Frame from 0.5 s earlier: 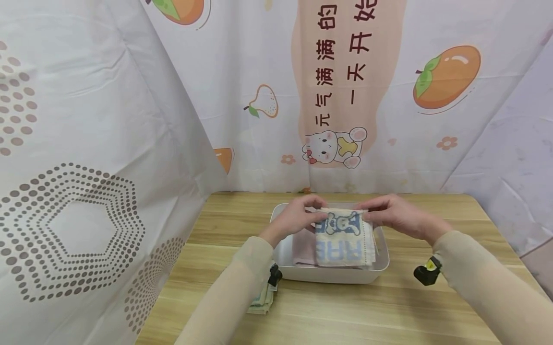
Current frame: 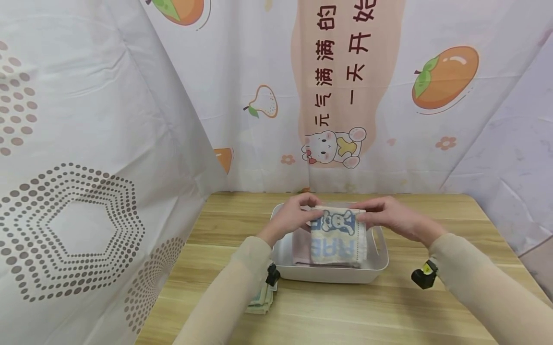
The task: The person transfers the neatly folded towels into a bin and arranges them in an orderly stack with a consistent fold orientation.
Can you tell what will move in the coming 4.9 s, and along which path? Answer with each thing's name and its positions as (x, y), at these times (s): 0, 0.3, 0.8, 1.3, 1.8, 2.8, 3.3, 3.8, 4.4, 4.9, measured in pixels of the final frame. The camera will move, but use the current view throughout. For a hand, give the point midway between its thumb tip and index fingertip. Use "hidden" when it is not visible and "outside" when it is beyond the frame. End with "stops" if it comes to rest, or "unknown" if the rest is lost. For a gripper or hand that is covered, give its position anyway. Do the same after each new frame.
cream towel with blue rabbit print: (336, 235) (335, 234) (334, 233) (332, 234) (331, 236) (327, 239) stops
left hand: (322, 211) (321, 210) (318, 210) (317, 211) (316, 214) (312, 220) (312, 220) (315, 229) (317, 237) (314, 241)
right hand: (354, 215) (353, 212) (355, 210) (352, 216) (348, 218) (340, 228) (338, 231) (336, 232) (337, 237) (339, 242)

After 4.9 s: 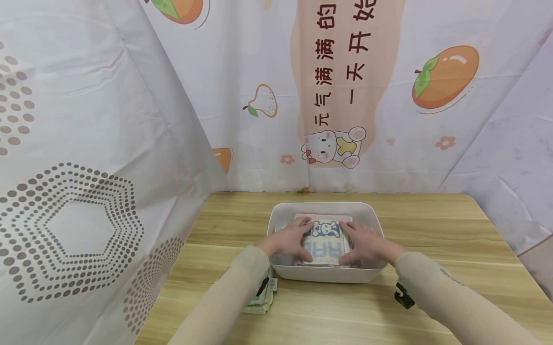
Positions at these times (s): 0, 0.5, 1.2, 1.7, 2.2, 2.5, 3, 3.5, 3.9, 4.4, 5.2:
left hand: (313, 241) (310, 243) (308, 243) (301, 242) (288, 231) (277, 229) (262, 228) (248, 232) (238, 239) (233, 249) (233, 261)
right hand: (338, 242) (340, 245) (345, 246) (352, 246) (363, 239) (369, 237) (377, 234) stops

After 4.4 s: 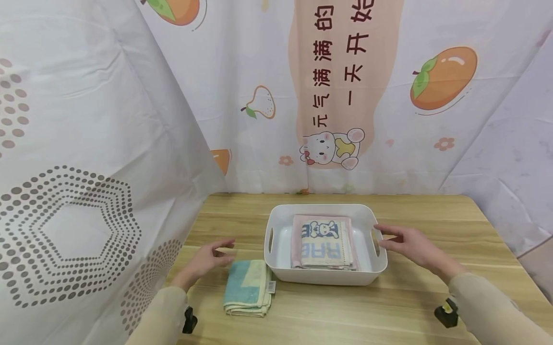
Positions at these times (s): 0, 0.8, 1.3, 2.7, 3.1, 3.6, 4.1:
left hand: (231, 252) (231, 263) (233, 267) (235, 273) stops

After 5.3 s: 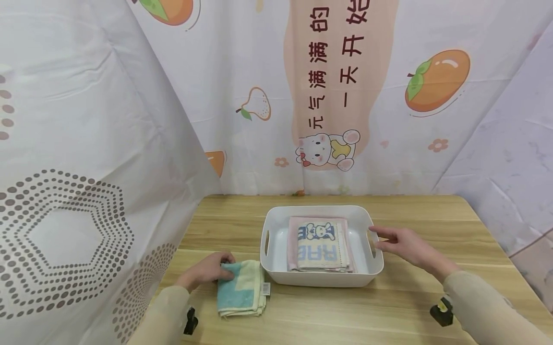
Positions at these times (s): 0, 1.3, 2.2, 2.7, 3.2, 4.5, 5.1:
teal and pale yellow towel: (241, 287) (231, 259) (233, 240) (233, 226) (237, 217) (263, 224) (272, 225)
left hand: (231, 276) (221, 248) (221, 229) (218, 217) (220, 209) (248, 214) (256, 215)
right hand: (374, 238) (373, 239) (374, 238) (373, 238) (373, 238) (373, 237) (372, 225)

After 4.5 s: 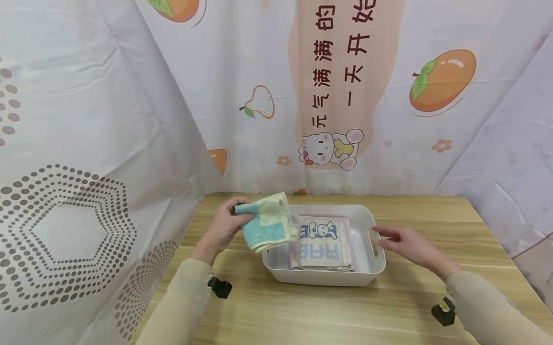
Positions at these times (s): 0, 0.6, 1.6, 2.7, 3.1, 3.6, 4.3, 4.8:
teal and pale yellow towel: (266, 222) (275, 224) (293, 228) (307, 234) (308, 237) (312, 239) (316, 240) (317, 240)
left hand: (251, 212) (259, 213) (279, 215) (294, 220) (296, 221) (300, 225) (303, 223) (304, 221)
right hand: (376, 237) (375, 225) (344, 222) (333, 220) (332, 219) (332, 215) (335, 219) (335, 228)

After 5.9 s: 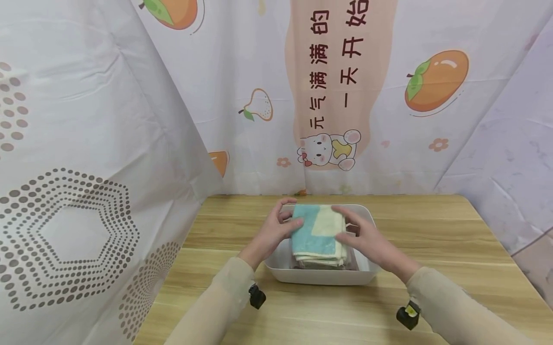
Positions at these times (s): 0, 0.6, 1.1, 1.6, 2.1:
left hand: (298, 212) (307, 226) (311, 231) stops

